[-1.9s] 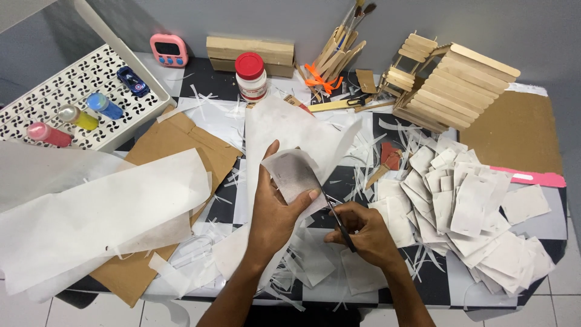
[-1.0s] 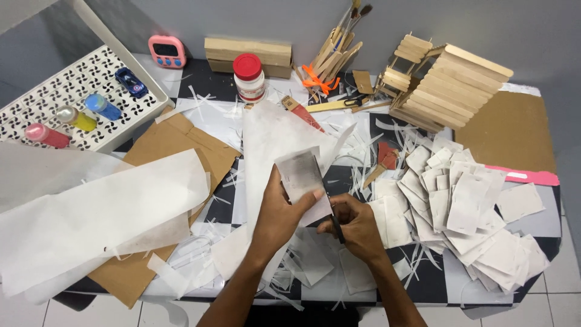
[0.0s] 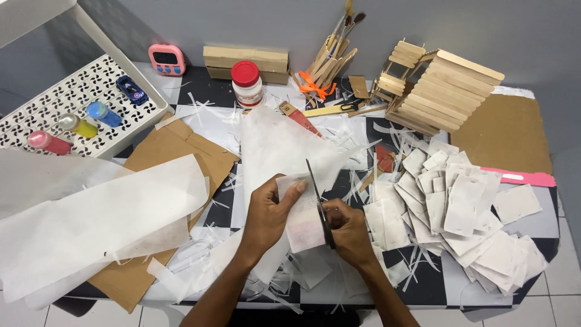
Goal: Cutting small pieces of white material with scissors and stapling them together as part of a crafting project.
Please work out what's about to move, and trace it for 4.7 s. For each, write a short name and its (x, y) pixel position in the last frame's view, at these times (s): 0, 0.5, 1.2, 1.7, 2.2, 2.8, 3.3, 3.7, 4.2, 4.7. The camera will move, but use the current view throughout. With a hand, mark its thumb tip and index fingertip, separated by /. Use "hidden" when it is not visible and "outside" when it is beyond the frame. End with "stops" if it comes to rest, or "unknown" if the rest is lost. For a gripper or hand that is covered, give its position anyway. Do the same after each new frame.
black-handled scissors: (321, 209) (357, 179) (386, 158) (333, 179) stops
small card covered in white material: (302, 214) (300, 211) (322, 193) (298, 170) (287, 169) (295, 175) (299, 175) (291, 170) (281, 164) (280, 164)
partly cut white fabric sheet: (280, 165) (286, 167) (285, 205) stops
left hand: (304, 182)/(303, 194) (304, 194)/(304, 199) (307, 228)/(312, 214) (295, 203)/(299, 186) (299, 206)/(297, 185) (296, 187)/(291, 157) (304, 196)/(292, 154) (300, 198)/(280, 148) (291, 192)/(267, 148) (290, 193)/(263, 149)
right hand: (308, 227)/(312, 213) (323, 201)/(340, 180) (349, 178)/(367, 160) (341, 198)/(342, 170) (341, 198)/(335, 184) (311, 201)/(312, 205) (321, 201)/(315, 200) (343, 190)/(336, 182) (330, 214)/(331, 207) (330, 212)/(331, 198)

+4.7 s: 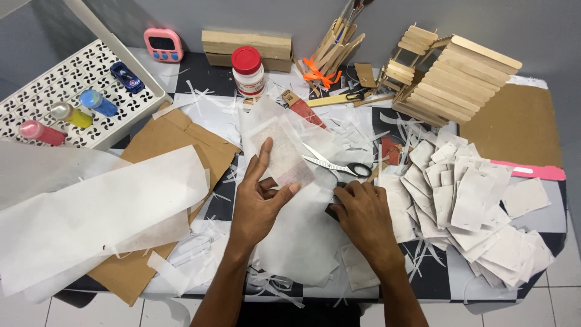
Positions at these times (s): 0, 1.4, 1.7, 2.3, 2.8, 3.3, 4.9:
small card covered in white material: (282, 157) (298, 166) (298, 166) (300, 165) (300, 165) (295, 166) (277, 152)
left hand: (293, 187)/(265, 141) (313, 202)/(282, 145) (314, 201)/(284, 144) (302, 189)/(283, 144) (302, 188)/(284, 145) (320, 197)/(279, 145) (293, 177)/(277, 148)
right hand: (334, 206)/(334, 191) (338, 228)/(329, 214) (338, 226)/(329, 213) (335, 220)/(327, 211) (336, 220)/(329, 210) (323, 219)/(321, 208) unknown

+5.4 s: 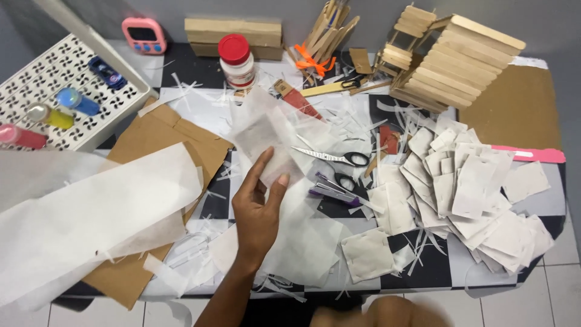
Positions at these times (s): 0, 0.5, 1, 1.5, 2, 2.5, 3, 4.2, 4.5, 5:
black-handled scissors: (336, 160) (336, 160) (336, 160) (336, 160) (340, 172) (350, 177) (341, 232) (336, 217) (332, 212) (327, 200)
small card covered in white material: (270, 153) (291, 166) (311, 179) (333, 215) (298, 181) (291, 176) (288, 166) (298, 168) stops
left hand: (284, 181)/(270, 152) (297, 190)/(281, 156) (285, 192)/(273, 165) (319, 225)/(324, 210) (296, 200)/(301, 169) (309, 206)/(292, 165) (315, 195)/(294, 154) (320, 197)/(305, 155) (318, 196)/(303, 154) (318, 192)/(309, 151)
right hand: (350, 289)/(345, 286) (312, 194)/(314, 168) (346, 176)/(342, 158) (347, 177)/(340, 170) (351, 187)/(354, 161) (351, 189)/(353, 161) (344, 263)/(328, 214) (332, 246)/(325, 213) (326, 242)/(323, 209) (325, 230)/(321, 200)

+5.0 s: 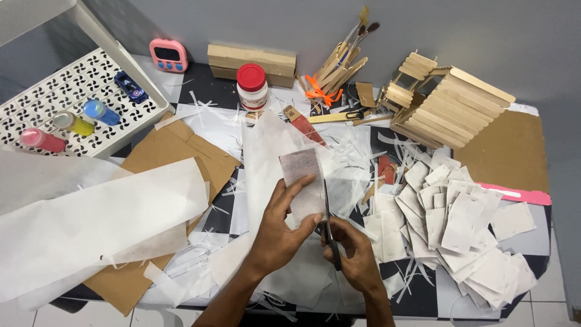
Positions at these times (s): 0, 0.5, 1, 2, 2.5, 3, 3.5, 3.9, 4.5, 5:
black-handled scissors: (328, 224) (330, 223) (332, 220) (342, 219) (322, 237) (323, 236) (322, 230) (325, 217) (360, 200) (359, 199)
small card covered in white material: (303, 187) (309, 193) (316, 210) (287, 195) (286, 198) (287, 198) (289, 200) (281, 196) (269, 198) (286, 211)
left hand: (319, 215)/(314, 175) (321, 220)/(319, 182) (321, 237)/(327, 200) (313, 214)/(310, 185) (320, 214)/(306, 181) (319, 214)/(308, 186) (317, 215)/(311, 192) (308, 211)/(303, 189) (300, 211)/(298, 193) (312, 229)/(316, 211)
right hand: (322, 249)/(320, 220) (320, 242)/(322, 216) (320, 240)/(324, 217) (330, 251)/(328, 207) (307, 262)/(308, 232) (310, 261)/(308, 228) (304, 252)/(308, 225) (317, 239)/(321, 214) (363, 224)/(362, 213) (325, 228)/(324, 222)

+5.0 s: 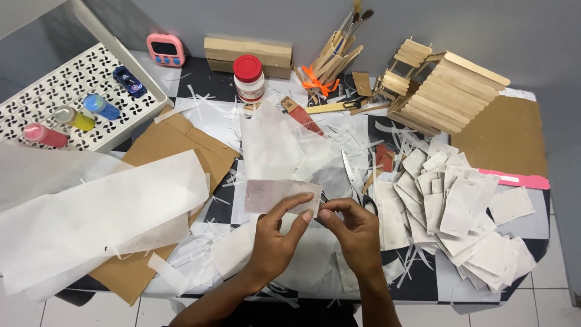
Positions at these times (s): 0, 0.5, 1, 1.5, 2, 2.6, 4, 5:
small purple stapler: (327, 203) (327, 203) (327, 203) (327, 203) (350, 183) (359, 177) hidden (370, 190)
small card covered in white material: (283, 197) (292, 198) (317, 205) (308, 218) (251, 180) (258, 182) (284, 189) (299, 180)
partly cut white fabric sheet: (292, 180) (292, 180) (292, 180) (292, 180) (292, 180) (292, 180) (329, 208) (319, 193)
left hand: (309, 213)/(312, 196) (300, 205)/(302, 189) (304, 213)/(296, 183) (302, 232)/(307, 208) (256, 192)/(251, 176) (266, 196)/(259, 176) (292, 206)/(288, 183) (321, 220)/(302, 182)
right hand: (323, 213)/(321, 208) (321, 210)/(318, 210) (351, 203)/(348, 203) (340, 205)/(335, 205) (352, 199)/(359, 188) (342, 209)/(346, 189) (364, 180)/(392, 145) (357, 225)/(382, 205)

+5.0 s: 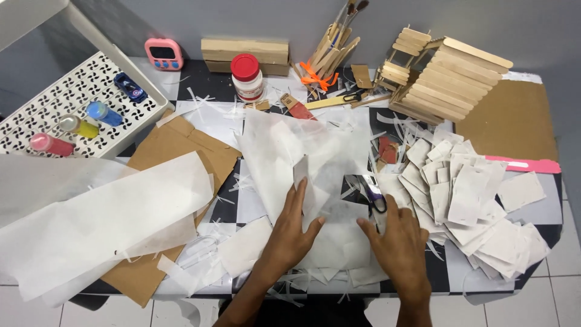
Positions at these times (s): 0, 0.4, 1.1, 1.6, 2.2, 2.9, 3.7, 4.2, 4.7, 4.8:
small card covered in white material: (300, 176) (298, 183) (268, 198) (338, 237) (322, 219) (302, 198) (309, 205) (333, 210) (327, 210) (327, 209)
partly cut white fabric sheet: (318, 186) (317, 183) (324, 107) (303, 178) (274, 164) (268, 179) (267, 188) (258, 188) (275, 179) (276, 178)
left hand: (324, 215)/(304, 178) (317, 212)/(298, 176) (273, 209)/(273, 195) (330, 249)/(345, 236) (276, 185)/(278, 201) (323, 213)/(321, 202) (314, 208)/(306, 190) (321, 240)/(298, 200) (320, 206)/(321, 193) (321, 204)/(323, 192)
right hand: (361, 219)/(385, 198) (358, 220)/(374, 185) (395, 156)/(394, 170) (348, 177)/(339, 179) (350, 197)/(345, 213) (322, 202)/(317, 207) (332, 217)/(325, 216) (357, 207)/(354, 197) (353, 199)/(349, 191) (353, 198)/(350, 189)

